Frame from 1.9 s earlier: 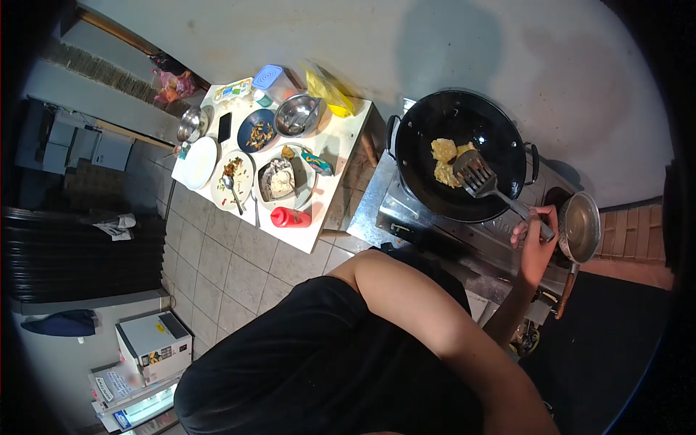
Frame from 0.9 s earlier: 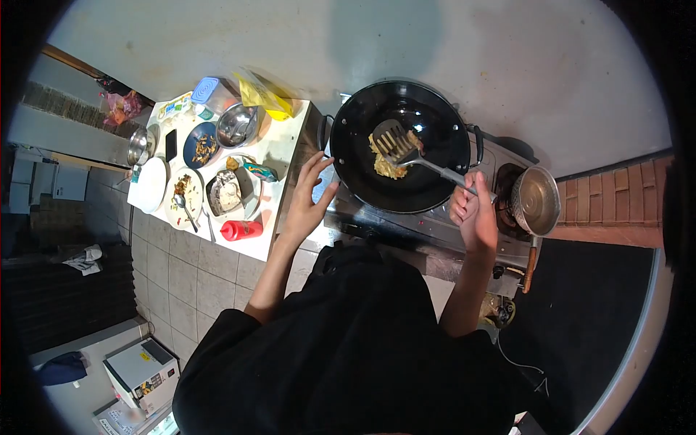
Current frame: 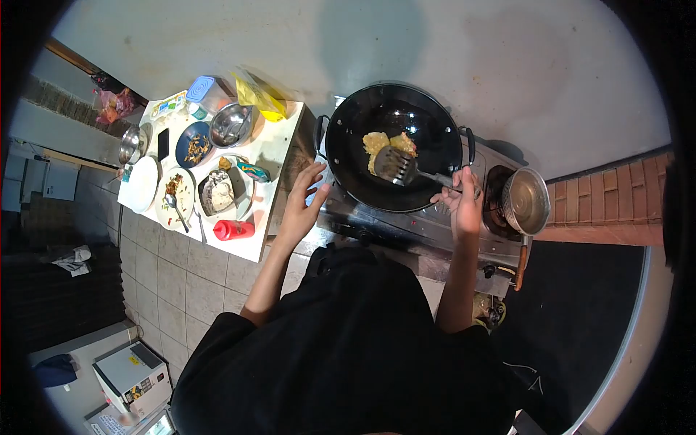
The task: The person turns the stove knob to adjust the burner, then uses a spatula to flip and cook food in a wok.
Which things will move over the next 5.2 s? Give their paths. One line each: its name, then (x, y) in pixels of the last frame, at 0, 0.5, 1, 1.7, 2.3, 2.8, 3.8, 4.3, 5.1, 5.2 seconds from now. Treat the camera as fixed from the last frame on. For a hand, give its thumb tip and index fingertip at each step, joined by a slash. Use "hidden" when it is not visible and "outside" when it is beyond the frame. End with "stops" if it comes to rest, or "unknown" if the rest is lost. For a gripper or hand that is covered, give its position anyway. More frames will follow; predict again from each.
right hand: (471, 168)/(456, 179) (483, 178)/(474, 189) (479, 177)/(474, 190) (477, 180)/(472, 194) (475, 179)/(470, 191) (481, 178)/(474, 192) (489, 190)/(481, 205) stops

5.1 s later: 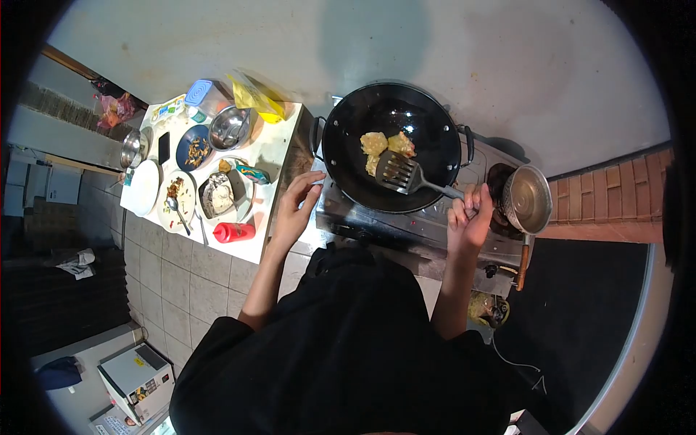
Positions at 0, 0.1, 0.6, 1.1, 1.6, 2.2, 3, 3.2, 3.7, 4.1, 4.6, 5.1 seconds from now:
slotted metal spatula: (422, 182) (422, 182) (416, 161) (405, 159) (405, 161) (398, 145) (386, 190) (403, 197) (416, 188) (400, 174) (398, 160) (398, 163)
left hand: (319, 188)/(325, 177) (319, 189)/(325, 178) (319, 190)/(325, 179) (319, 189)/(325, 178) (314, 191)/(319, 182) (277, 218)/(288, 214) (266, 219)/(266, 223) (278, 215)/(280, 218) (309, 188)/(318, 181) (316, 170)/(319, 143) (314, 160)/(315, 136) (312, 161)/(315, 134)
right hand: (488, 188)/(478, 202) (488, 188)/(478, 202) (481, 156)/(463, 170) (442, 152)/(438, 161) (429, 160)/(424, 165) (435, 153)/(428, 158) (447, 222)/(436, 227) (460, 223)/(451, 230) (458, 211)/(451, 221) (438, 195)/(432, 205) (424, 175)/(421, 184) (427, 178)/(422, 189)

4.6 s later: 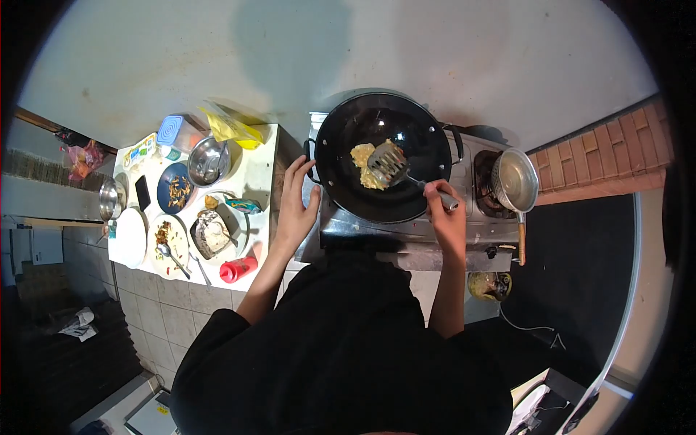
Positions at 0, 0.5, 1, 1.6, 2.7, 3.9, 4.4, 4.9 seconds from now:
slotted metal spatula: (406, 177) (406, 180) (402, 191) (396, 199) (402, 184) stops
right hand: (430, 186)/(427, 194) (432, 188)/(429, 198) (428, 194)/(424, 204) (422, 203)/(421, 212) (439, 202)/(447, 199) unknown

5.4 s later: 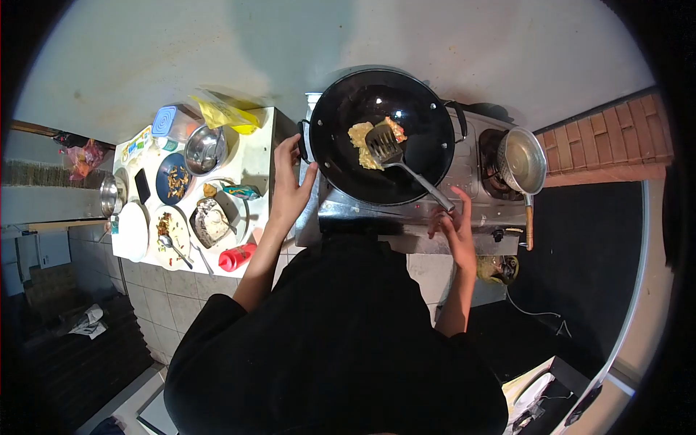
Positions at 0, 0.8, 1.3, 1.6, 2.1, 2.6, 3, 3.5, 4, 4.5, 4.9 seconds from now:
slotted metal spatula: (401, 165) (401, 167) (434, 154) (437, 141) (396, 143) (404, 179) (405, 163) (397, 160) (410, 165) (406, 166) (410, 161)
left hand: (315, 164)/(299, 137) (317, 172)/(301, 142) (316, 173)/(301, 143) (315, 173)/(301, 145) (310, 168)/(300, 144) (310, 167)/(303, 144) (311, 169)/(304, 146) (314, 170)/(307, 146) stops
right hand: (445, 217)/(453, 188) (433, 189)/(432, 181) (465, 156)/(465, 158) (456, 125)/(461, 126) (468, 151)/(448, 149) (465, 157)/(455, 173) (471, 163)/(459, 175) (458, 171)/(433, 168) (465, 176)/(453, 185) (448, 177)/(442, 185) (441, 175)/(439, 175)

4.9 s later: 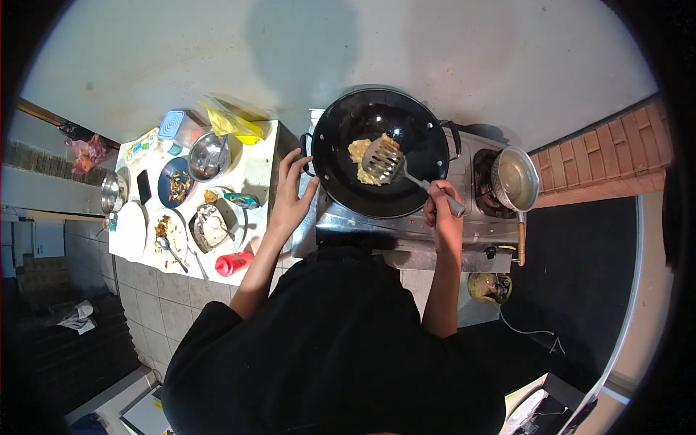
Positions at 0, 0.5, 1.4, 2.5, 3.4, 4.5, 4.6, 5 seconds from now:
slotted metal spatula: (405, 174) (419, 171) (413, 181) (406, 182) (425, 134) (414, 118) (413, 120) (418, 128)
right hand: (434, 189)/(432, 190) (442, 177)/(436, 180) (438, 185)/(429, 191) (431, 186)/(426, 192) (430, 122)/(434, 122) (417, 106)/(420, 107) (416, 106)/(419, 108) (422, 110)/(429, 116)

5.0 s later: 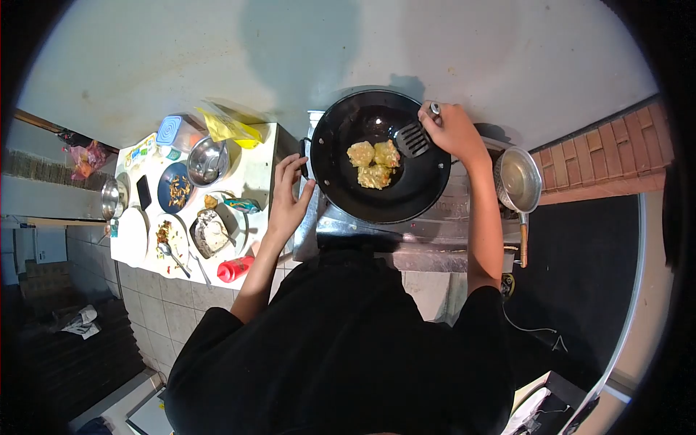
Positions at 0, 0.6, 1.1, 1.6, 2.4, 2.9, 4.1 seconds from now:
slotted metal spatula: (419, 133) (406, 116) (376, 121) (376, 118) (423, 133) (386, 137) (406, 131)
right hand: (423, 114)/(430, 120) (413, 106)/(417, 107) (388, 108)/(383, 110) (390, 106)/(385, 109) (427, 113)/(435, 116) (391, 126)/(398, 124) (417, 111)/(423, 115)

